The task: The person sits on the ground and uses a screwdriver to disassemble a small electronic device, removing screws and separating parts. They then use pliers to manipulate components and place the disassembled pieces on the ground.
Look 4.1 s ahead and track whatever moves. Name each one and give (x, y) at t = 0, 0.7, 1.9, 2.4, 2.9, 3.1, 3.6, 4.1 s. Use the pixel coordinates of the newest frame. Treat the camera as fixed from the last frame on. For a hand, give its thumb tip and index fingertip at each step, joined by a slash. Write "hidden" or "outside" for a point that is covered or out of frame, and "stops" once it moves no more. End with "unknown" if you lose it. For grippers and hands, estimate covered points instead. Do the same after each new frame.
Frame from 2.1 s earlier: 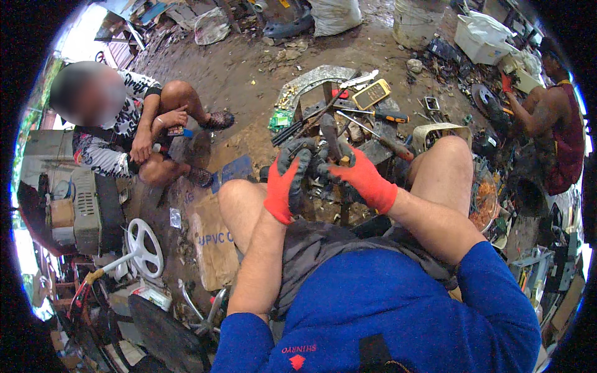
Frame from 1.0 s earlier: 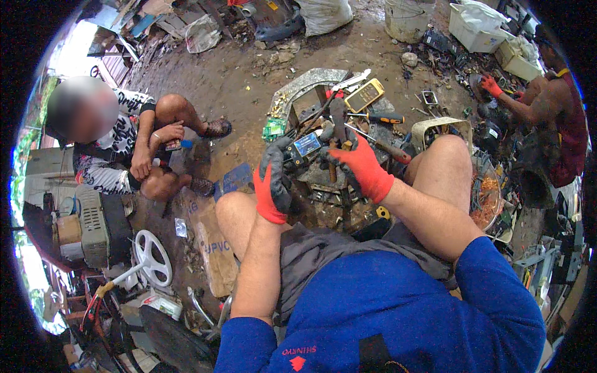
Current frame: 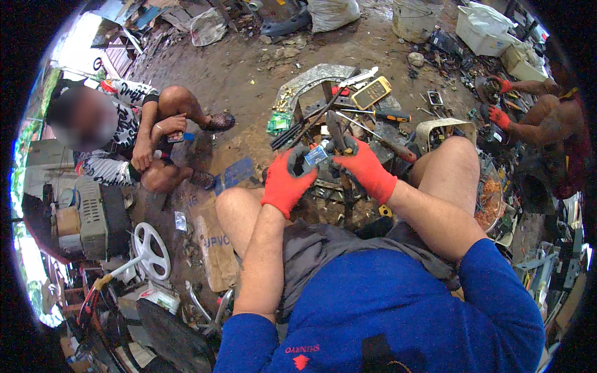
small circuit board with blue label: (316, 155) (270, 120) stops
yellow-handled pliers: (340, 142) (335, 146) (350, 154) (356, 160) stops
left hand: (315, 171)/(305, 152) (269, 130)/(251, 118) (192, 209)/(195, 208) (199, 226)/(201, 230) (198, 174)/(192, 166) (220, 156)/(220, 147) (214, 142)/(212, 139) (212, 149)/(209, 145)
right hand: (332, 159)/(333, 142) (331, 166)/(331, 148) (358, 171)/(351, 147) (358, 187)/(352, 167) (371, 197)/(372, 191) unknown

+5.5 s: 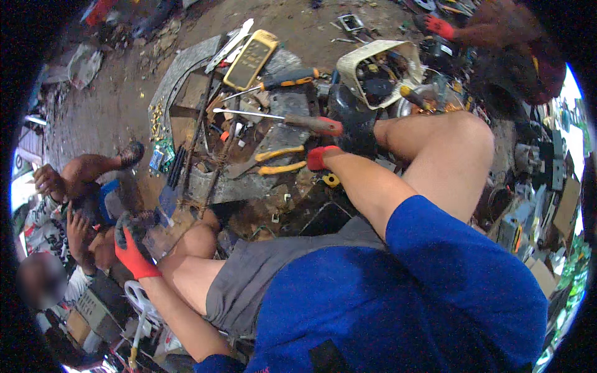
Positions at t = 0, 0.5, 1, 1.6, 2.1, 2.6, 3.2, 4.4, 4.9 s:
thin metal rod: hidden hidden hidden hidden (249, 178) (260, 190) (264, 188) (240, 179) (224, 123)
left hand: (126, 228)/(124, 221) (149, 224)/(142, 217) (159, 216)/(151, 209) (267, 221)/(256, 199) (246, 197)/(245, 178) (254, 206)/(257, 188) (259, 204)/(258, 185) (231, 199)/(232, 183) (216, 196)/(217, 181)
right hand: (310, 168)/(312, 164) (349, 130)/(349, 123) (333, 47)/(323, 30) (291, 214)/(269, 206) (275, 186)/(264, 173) (282, 200)/(265, 183) (282, 199)/(272, 184) (260, 186)/(255, 168) (245, 138)/(244, 120)

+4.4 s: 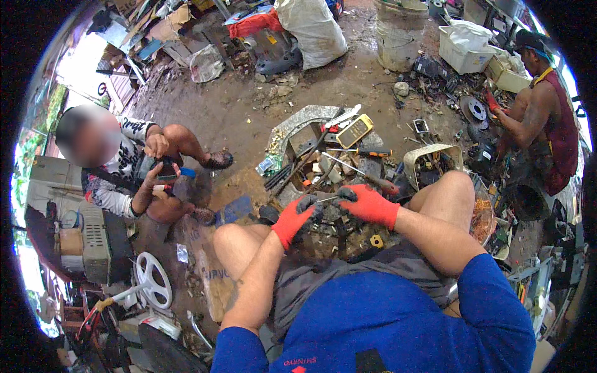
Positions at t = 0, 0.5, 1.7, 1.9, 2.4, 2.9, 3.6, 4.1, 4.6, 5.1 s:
small yellow electronic device: hidden hidden hidden hidden hidden hidden hidden (455, 149) (373, 171) (321, 212)
thin metal rod: (326, 200) (335, 158) hidden hidden hidden hidden hidden hidden hidden hidden
left hand: (314, 209)/(318, 202) (307, 201)/(310, 193) (203, 172)/(199, 167) (222, 170)/(212, 165) (238, 174)/(233, 169) (226, 182)/(222, 178) (210, 184)/(206, 182) (214, 186)/(211, 182) (300, 223)/(277, 191) (316, 228)/(315, 218)
right hand: (339, 207)/(338, 197) (345, 171)/(345, 164) (314, 213)/(310, 195) (311, 210)/(308, 195) (325, 206)/(321, 189) (462, 151)/(465, 148) (431, 156)/(432, 155) (461, 149)/(463, 141) (395, 182)/(378, 146) (339, 209)/(333, 205)

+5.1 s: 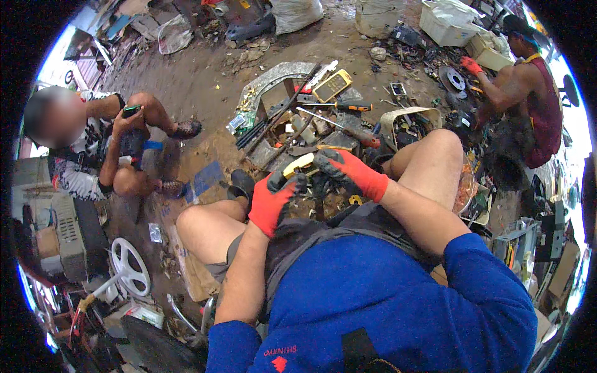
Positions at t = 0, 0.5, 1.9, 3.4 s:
black and orange screwdriver: (346, 106) (346, 106) (346, 106) (310, 178)
small yellow electronic device: (299, 166) (298, 168) (273, 164) (244, 168)
left hand: (295, 184)/(293, 173) (293, 178)/(296, 168) (279, 167)/(284, 161) (257, 169)/(243, 159)
right hand: (319, 162)/(312, 159) (319, 165)/(313, 153) (360, 116)/(358, 99) (327, 191)/(319, 170)

